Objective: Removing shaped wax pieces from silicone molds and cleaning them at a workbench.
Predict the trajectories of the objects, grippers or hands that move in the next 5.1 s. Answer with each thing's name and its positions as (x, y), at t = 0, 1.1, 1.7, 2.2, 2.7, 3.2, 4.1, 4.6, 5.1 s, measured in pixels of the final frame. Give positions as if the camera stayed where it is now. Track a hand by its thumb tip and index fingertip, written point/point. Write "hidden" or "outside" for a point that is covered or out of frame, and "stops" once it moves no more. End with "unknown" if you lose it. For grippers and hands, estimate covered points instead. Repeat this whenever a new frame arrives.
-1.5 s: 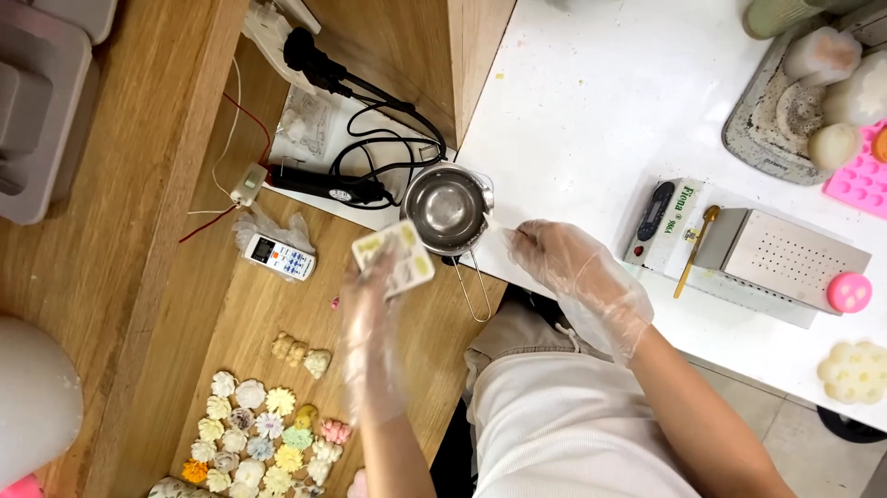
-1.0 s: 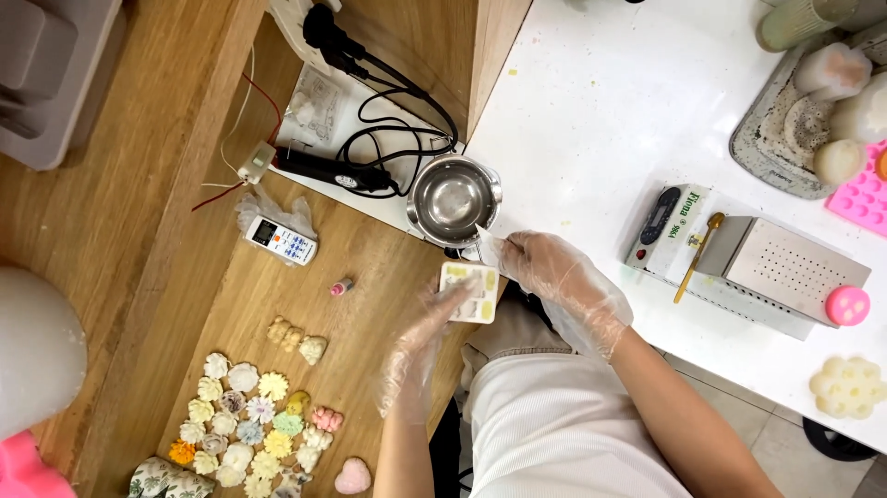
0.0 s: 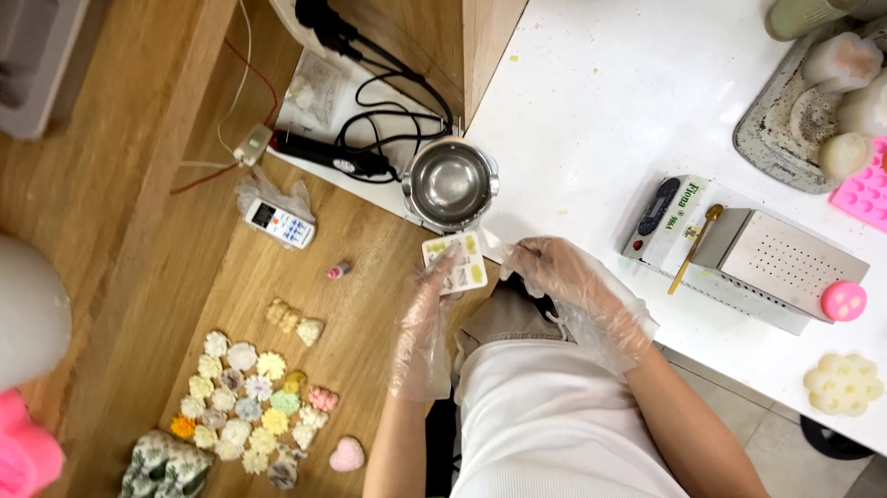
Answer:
white square silicone mold: (455, 263) (463, 277) (452, 259) (451, 252) (422, 210) (437, 195) (437, 204) (435, 207) (423, 203)
yellow-handled craft knife: (507, 246) (507, 196) (513, 194) (494, 227) (456, 199) (456, 191) (463, 194) (458, 189) (459, 204)
left hand: (452, 255)/(453, 252) (473, 281)/(464, 274) (461, 263)/(452, 249) (459, 253)/(449, 241) (433, 209)/(421, 196) (445, 206)/(435, 196) (443, 211)/(431, 202) (442, 217)/(432, 201) (428, 209)/(425, 195)
right hand: (509, 249)/(509, 271) (507, 208)/(504, 193) (512, 200)/(515, 194) (488, 232)/(503, 220) (468, 215)/(461, 183) (464, 201)/(462, 189) (464, 204)/(481, 193) (488, 190)/(493, 183) (468, 211)/(473, 197)

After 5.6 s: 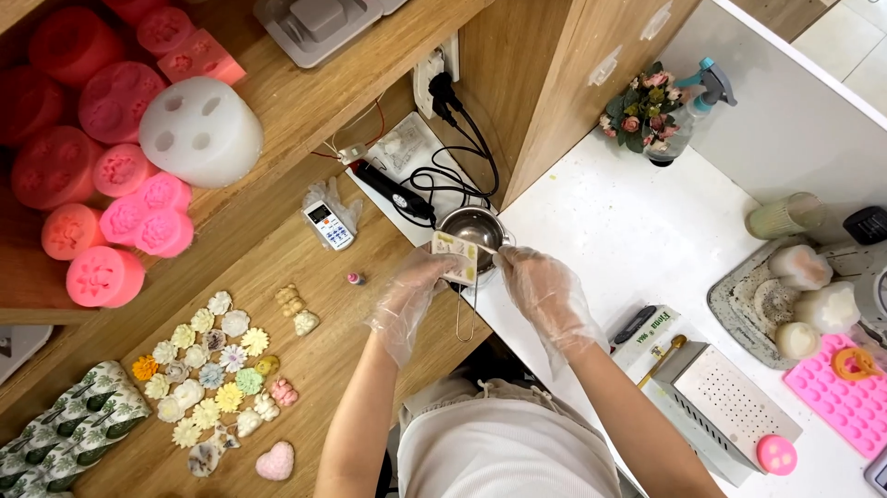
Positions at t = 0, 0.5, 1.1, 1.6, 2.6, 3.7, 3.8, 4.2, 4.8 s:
left hand: (459, 263)/(459, 254) (462, 263)/(463, 257) (462, 264)/(462, 257) (461, 261)/(458, 257) (448, 257)/(454, 255) (462, 276)/(461, 274) (472, 290)/(462, 273) (479, 281)/(466, 257) (474, 268)/(459, 270)
right hand: (497, 258)/(505, 257) (490, 266)/(499, 268) (496, 264)/(510, 281) (502, 271)/(508, 258) (499, 276)/(500, 269) (503, 262)/(509, 270) (512, 261)/(521, 262) (507, 265)/(511, 265) (495, 273)/(500, 267)

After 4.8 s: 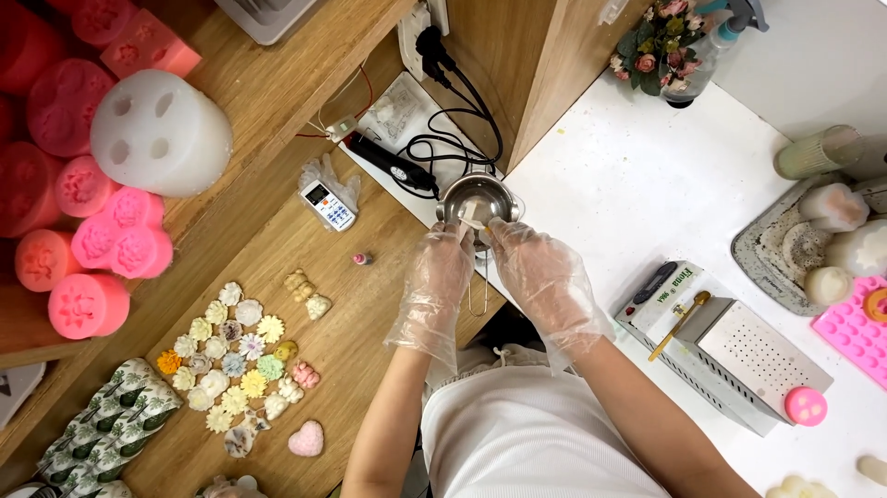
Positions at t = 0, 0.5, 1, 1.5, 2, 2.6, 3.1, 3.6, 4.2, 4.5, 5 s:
white square silicone mold: (466, 221) (467, 219) (467, 224) (450, 212) (455, 219) (453, 232) (448, 266) (483, 293) (490, 283) (489, 280) (484, 279)
yellow-handled craft knife: (485, 228) (486, 232) (494, 218) (500, 209) (487, 219) (496, 221) (520, 232) (505, 249) (511, 254) (516, 257) (533, 255)
left hand: (470, 232)/(455, 235) (466, 234)/(453, 238) (471, 237)/(455, 240) (450, 226)/(442, 219) (453, 231)/(450, 213) (424, 237)/(444, 229) (430, 266)/(440, 276) (465, 281)/(475, 297) (472, 271)/(486, 269) (468, 267)/(479, 268) (466, 266)/(475, 270)
right hand: (491, 238)/(497, 229) (493, 239)/(504, 240) (502, 226)/(512, 226) (505, 216)/(514, 219) (495, 226)/(497, 221) (499, 225)/(509, 231) (519, 232)/(529, 251) (507, 248)/(519, 256) (515, 254)/(522, 259) (517, 259)/(532, 270) (532, 257)/(541, 255)

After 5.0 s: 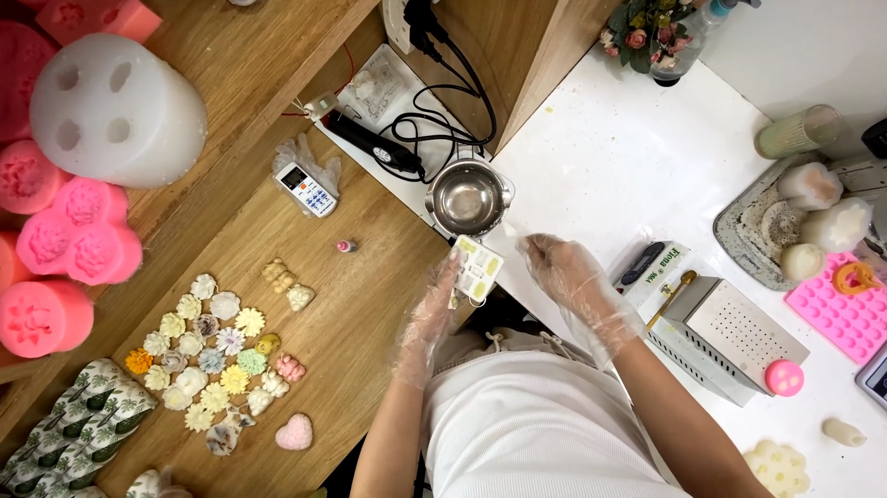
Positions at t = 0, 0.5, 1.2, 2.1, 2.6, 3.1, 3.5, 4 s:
white square silicone mold: (474, 268) (464, 265) (454, 269) (460, 250) (425, 214) (519, 184) (681, 189) (733, 182)
yellow-handled craft knife: (524, 242) (510, 249) (537, 281) (496, 214) (485, 189) (586, 263) (777, 342) (838, 409)
left hand: (456, 255)/(464, 259) (444, 255)/(455, 260) (432, 258)/(443, 261) (444, 232)/(450, 242) (416, 203)/(409, 213) (492, 175)/(495, 189) (655, 185)/(643, 192) (711, 176)/(710, 161)
right hand: (523, 244)/(531, 242) (509, 257)/(506, 240) (530, 288)/(537, 279) (482, 230)/(482, 228) (471, 197)/(481, 194) (574, 259)/(566, 262) (765, 328)/(745, 322) (828, 400)/(809, 397)

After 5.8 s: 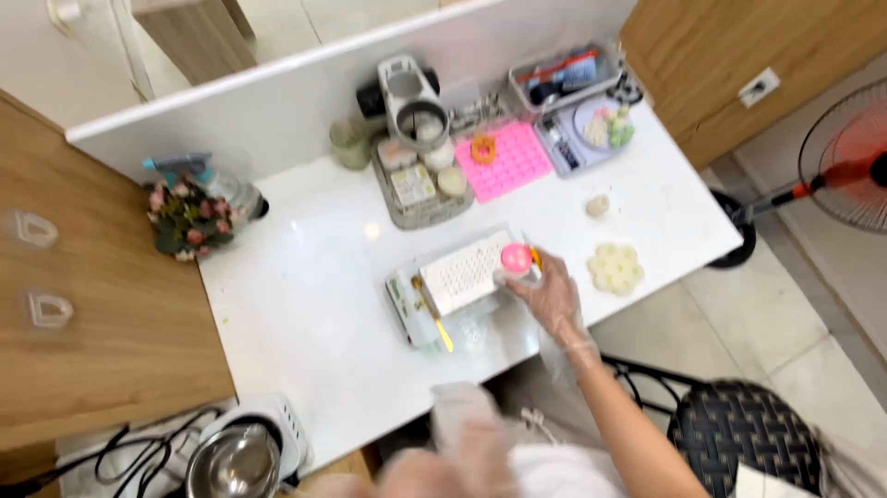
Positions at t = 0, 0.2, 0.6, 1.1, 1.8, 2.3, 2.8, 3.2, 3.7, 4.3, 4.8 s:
yellow-handled craft knife: (535, 256) (528, 292) (493, 267) (401, 350) outside outside outside outside outside outside outside
small round pink silicone mold: (516, 259) (512, 299) (470, 289) (373, 401) outside outside outside outside outside outside outside
right hand: (504, 282)/(538, 250) (505, 313)/(527, 288) (453, 318)/(476, 258) (398, 438)/(384, 334) outside outside outside outside outside outside outside

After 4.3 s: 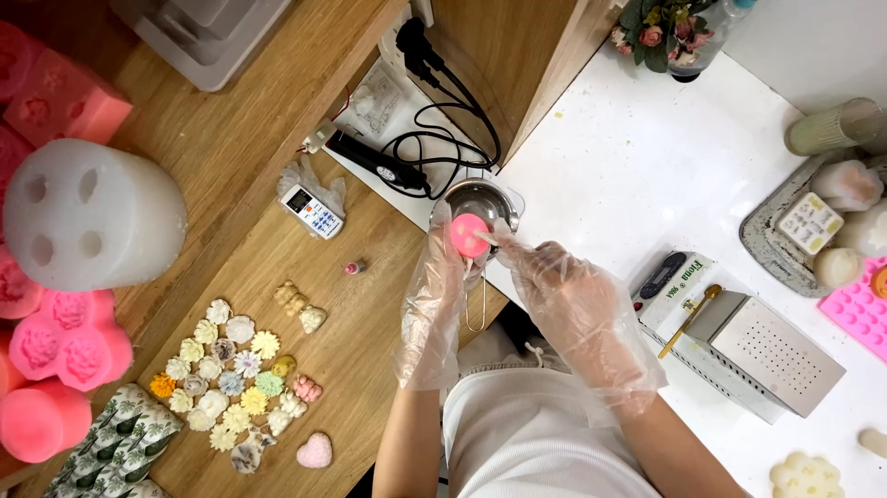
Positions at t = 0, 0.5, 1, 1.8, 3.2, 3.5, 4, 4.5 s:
small round pink silicone mold: (468, 235) (464, 236) (466, 239) (460, 238) (472, 242) (477, 244) (480, 249) (471, 245)
left hand: (444, 228)/(479, 225) (435, 233)/(466, 225) (440, 226)/(463, 226) (439, 239)/(441, 218) (457, 243)/(466, 230) (462, 254)/(457, 224) (471, 257)/(470, 237) (452, 224)/(472, 247)
right hand: (517, 265)/(498, 229) (517, 289)/(497, 249) (520, 285)/(495, 242) (513, 276)/(486, 229) (513, 273)/(493, 235) (517, 270)/(497, 239) (524, 277)/(499, 240) (508, 260)/(502, 234)

